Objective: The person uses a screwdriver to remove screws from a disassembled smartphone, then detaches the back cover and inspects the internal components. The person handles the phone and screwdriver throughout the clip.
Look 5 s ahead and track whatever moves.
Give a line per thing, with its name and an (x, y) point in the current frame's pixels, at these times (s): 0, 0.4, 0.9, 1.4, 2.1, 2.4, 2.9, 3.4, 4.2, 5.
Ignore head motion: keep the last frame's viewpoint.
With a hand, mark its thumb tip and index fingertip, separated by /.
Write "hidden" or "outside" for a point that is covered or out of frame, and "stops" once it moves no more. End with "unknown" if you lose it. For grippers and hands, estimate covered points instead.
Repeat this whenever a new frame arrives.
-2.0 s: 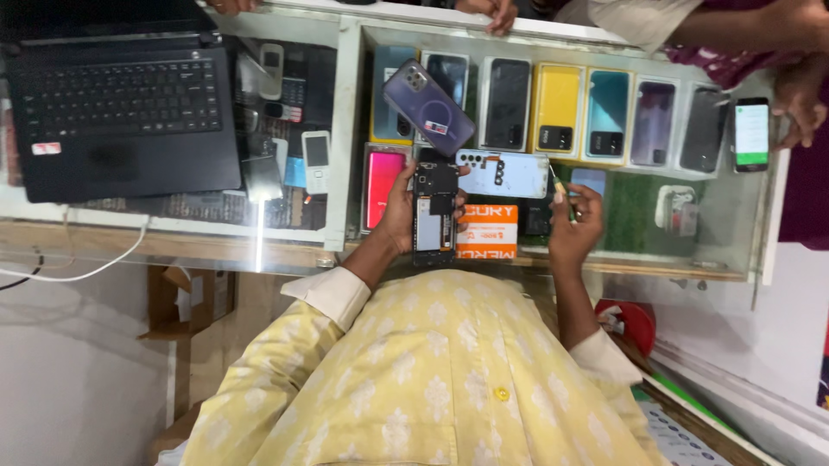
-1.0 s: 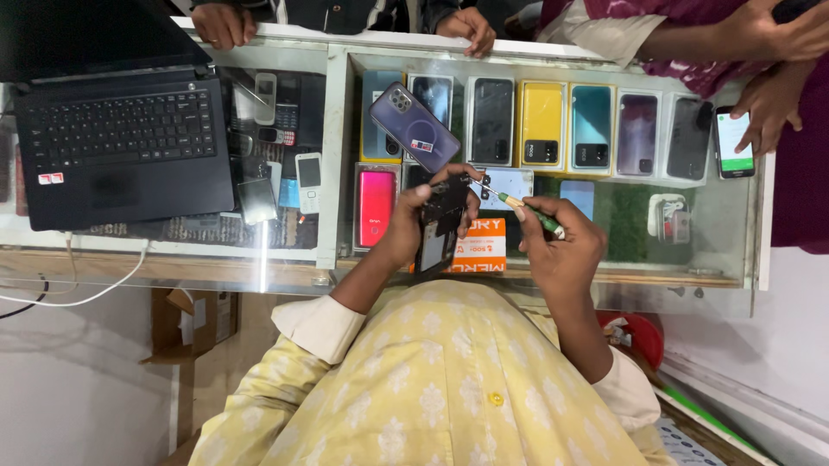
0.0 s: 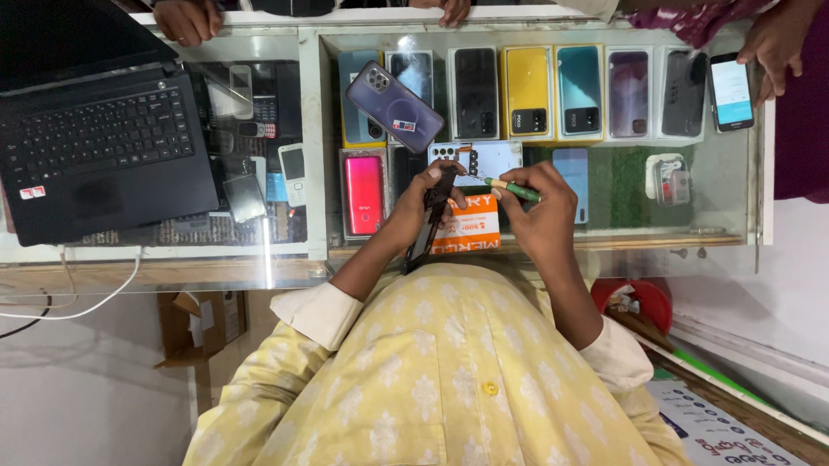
disassembled black smartphone: (431, 217) (430, 215) (428, 213) (431, 210) (443, 184) (446, 186) (440, 189) (442, 194) (438, 201) (438, 200)
green-handled screwdriver: (500, 185) (494, 185) (497, 184) (500, 183) (514, 192) (521, 187) (502, 192) (504, 192) (495, 193) (495, 192)
left hand: (433, 169)/(460, 173) (431, 164)/(459, 170) (432, 160)/(461, 170) (435, 156)/(464, 169) (440, 122)/(478, 149) (436, 123)/(483, 150) (425, 130)/(474, 147) (434, 138)/(477, 152) (437, 148)/(469, 163) (437, 145)/(468, 162)
right hand: (497, 184)/(505, 180) (505, 181)/(498, 177) (499, 182)/(500, 168) (499, 190)/(506, 178) (513, 192)/(518, 184) (520, 188)/(526, 182) (497, 188)/(504, 181) (498, 187)/(505, 182) (490, 197)/(503, 191) (489, 193)/(497, 174)

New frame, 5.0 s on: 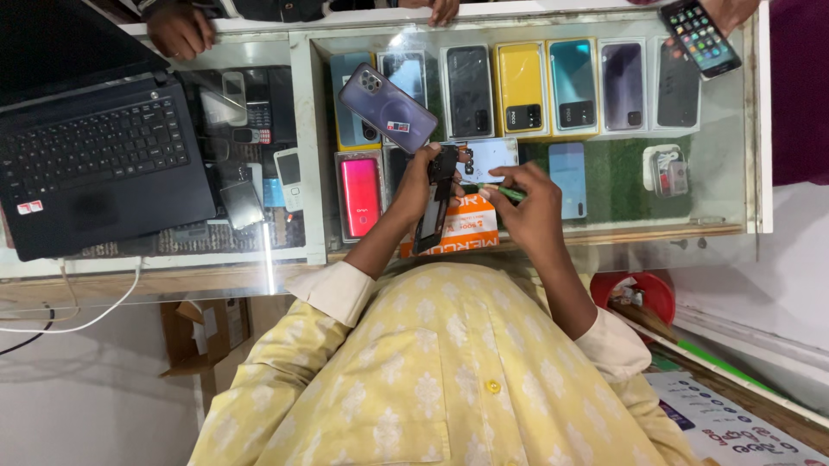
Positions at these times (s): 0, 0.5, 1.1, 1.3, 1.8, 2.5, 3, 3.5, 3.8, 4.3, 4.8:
green-handled screwdriver: (492, 189) (492, 188) (492, 186) (491, 187) (497, 188) (516, 193) (494, 191) (499, 191) (500, 191) (495, 196) (487, 199)
left hand: (432, 144)/(463, 160) (430, 143)/(463, 160) (427, 136)/(464, 156) (427, 136)/(464, 156) (424, 128)/(464, 153) (439, 127)/(489, 152) (438, 130)/(486, 150) (446, 138)/(478, 152) (440, 137)/(483, 155) (445, 151)/(474, 167) (436, 153)/(464, 174)
right hand: (486, 191)/(493, 171) (486, 190)/(498, 163) (485, 187)/(492, 172) (490, 186)/(490, 183) (493, 193)/(500, 184) (510, 194)/(517, 185) (490, 190)/(498, 182) (493, 189)/(500, 181) (492, 192)/(501, 180) (485, 199)/(498, 194) (478, 202)/(491, 196)

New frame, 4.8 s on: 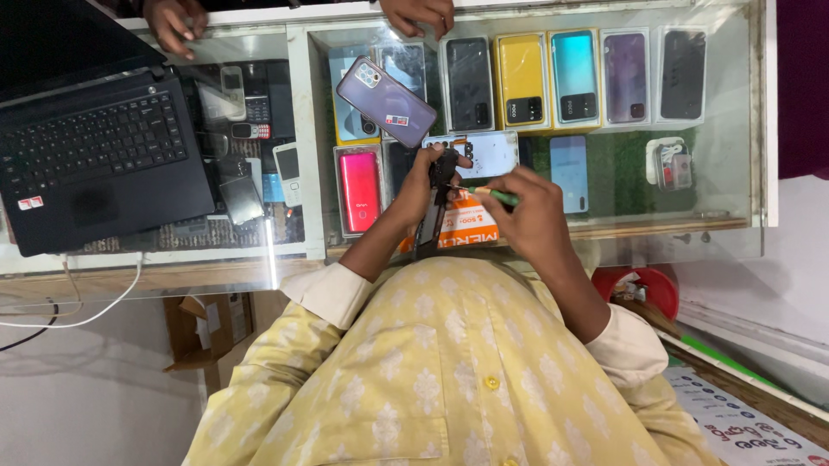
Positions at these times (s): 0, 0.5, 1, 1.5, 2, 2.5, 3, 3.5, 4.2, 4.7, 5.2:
disassembled black smartphone: (435, 203) (433, 206) (430, 203) (432, 203) (439, 185) (448, 187) (450, 193) (450, 195) (444, 197) (444, 205) (439, 209)
green-handled screwdriver: (487, 193) (489, 192) (485, 190) (484, 191) (509, 189) (505, 168) (494, 161) (499, 163) (507, 164) (505, 168) (500, 171)
left hand: (436, 147)/(465, 169) (434, 146)/(466, 172) (428, 145)/(461, 170) (426, 143)/(463, 169) (426, 120)/(471, 149) (438, 120)/(493, 151) (445, 124)/(487, 167) (450, 128)/(486, 161) (453, 133)/(480, 164) (455, 141)/(480, 171) (450, 145)/(474, 176)
right hand: (478, 196)/(491, 190) (481, 192)/(490, 169) (479, 194)/(486, 164) (479, 198)/(483, 181) (505, 193)/(510, 185) (503, 173)/(508, 163) (491, 162)/(494, 153) (494, 161)/(496, 152) (500, 163)/(506, 156) (497, 170)/(509, 164) (491, 173)/(508, 170)

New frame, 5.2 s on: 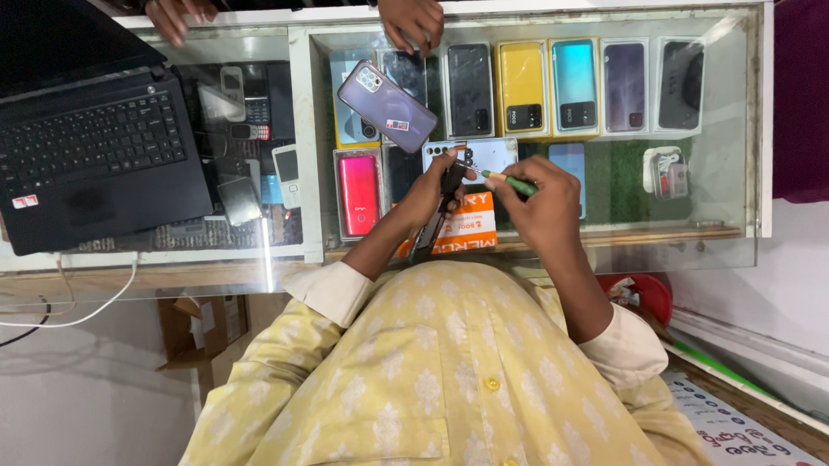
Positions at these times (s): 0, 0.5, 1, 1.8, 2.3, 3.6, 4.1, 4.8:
left hand: (450, 151)/(473, 182) (448, 150)/(470, 182) (445, 151)/(465, 183) (435, 136)/(463, 168) (433, 135)/(485, 157) (446, 152)/(471, 166) (441, 152)/(467, 170) (438, 150)/(465, 168)
right hand: (491, 180)/(507, 177) (495, 175)/(508, 150) (488, 179)/(499, 156) (495, 188)/(502, 179) (494, 178)/(504, 170) (496, 183)/(510, 178) (490, 185)/(502, 172) (492, 182)/(506, 153)

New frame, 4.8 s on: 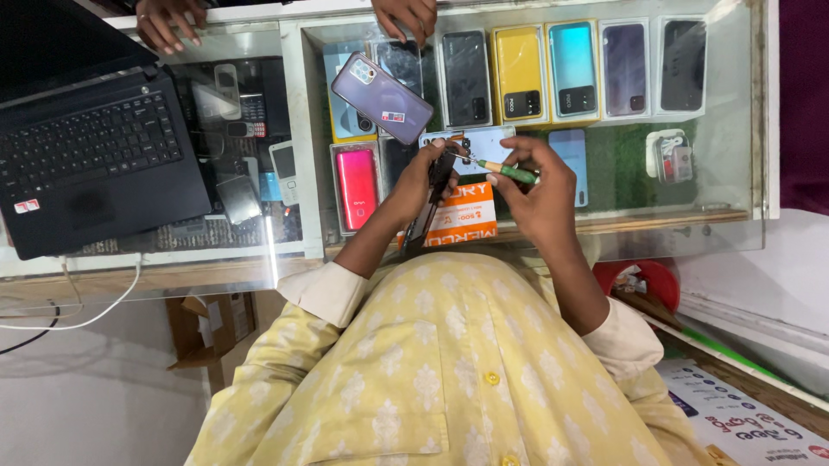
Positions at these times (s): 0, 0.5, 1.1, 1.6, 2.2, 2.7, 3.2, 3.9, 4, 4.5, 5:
disassembled black smartphone: (430, 203) (428, 202) (432, 191) (434, 195) (431, 193) (420, 195) (418, 185) (429, 192) (431, 195) (425, 208) (425, 208)
green-handled screwdriver: (499, 168) (494, 170) (498, 171) (470, 156) (481, 153) (491, 148) (532, 150) (511, 174) stops
left hand: (435, 141)/(464, 158) (433, 140)/(461, 159) (424, 127)/(467, 149) (434, 133)/(463, 165) (423, 132)/(458, 150) (397, 131)/(453, 144) (378, 118)/(448, 123) (378, 113)/(462, 114) (378, 114)/(466, 115) (372, 122)/(466, 126) (370, 124)/(463, 126)
right hand: (490, 171)/(504, 141) (481, 174)/(496, 147) (497, 176)/(500, 164) (457, 157)/(459, 144) (476, 160)/(483, 148) (497, 156)/(498, 142) (538, 153)/(542, 139) (561, 148)/(562, 151) (557, 160)/(559, 159) (539, 226)/(529, 226) (541, 214)/(565, 171)

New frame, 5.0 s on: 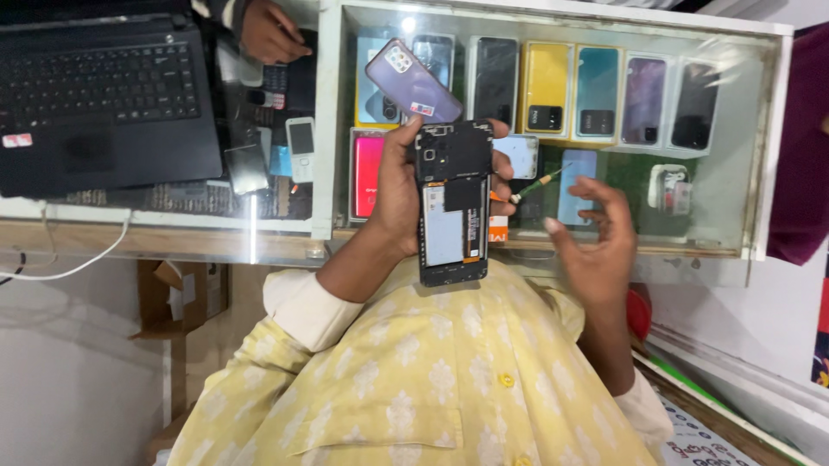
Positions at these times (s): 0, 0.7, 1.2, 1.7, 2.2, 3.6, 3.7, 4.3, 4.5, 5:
disassembled black smartphone: (453, 203) (470, 218) (472, 226) (471, 226) (473, 217) (482, 228) (480, 228) (480, 232) (481, 234) (481, 239)
left hand: (413, 111)/(503, 128) (443, 128)/(527, 148) (464, 138)/(504, 167) (465, 135)/(505, 167) (450, 130)/(515, 163) (484, 173)/(486, 130) (491, 190)/(480, 122) (488, 185)/(498, 147) (490, 187)/(499, 149) (494, 195)/(496, 158)
right hand: (553, 228)/(583, 189) (547, 210)/(592, 156) (501, 202)/(498, 145) (500, 203)/(499, 148) (514, 200)/(523, 137) (534, 200)/(533, 152) (528, 202)/(528, 154) (519, 208)/(529, 160) (519, 212)/(529, 162) (522, 216)/(530, 171)

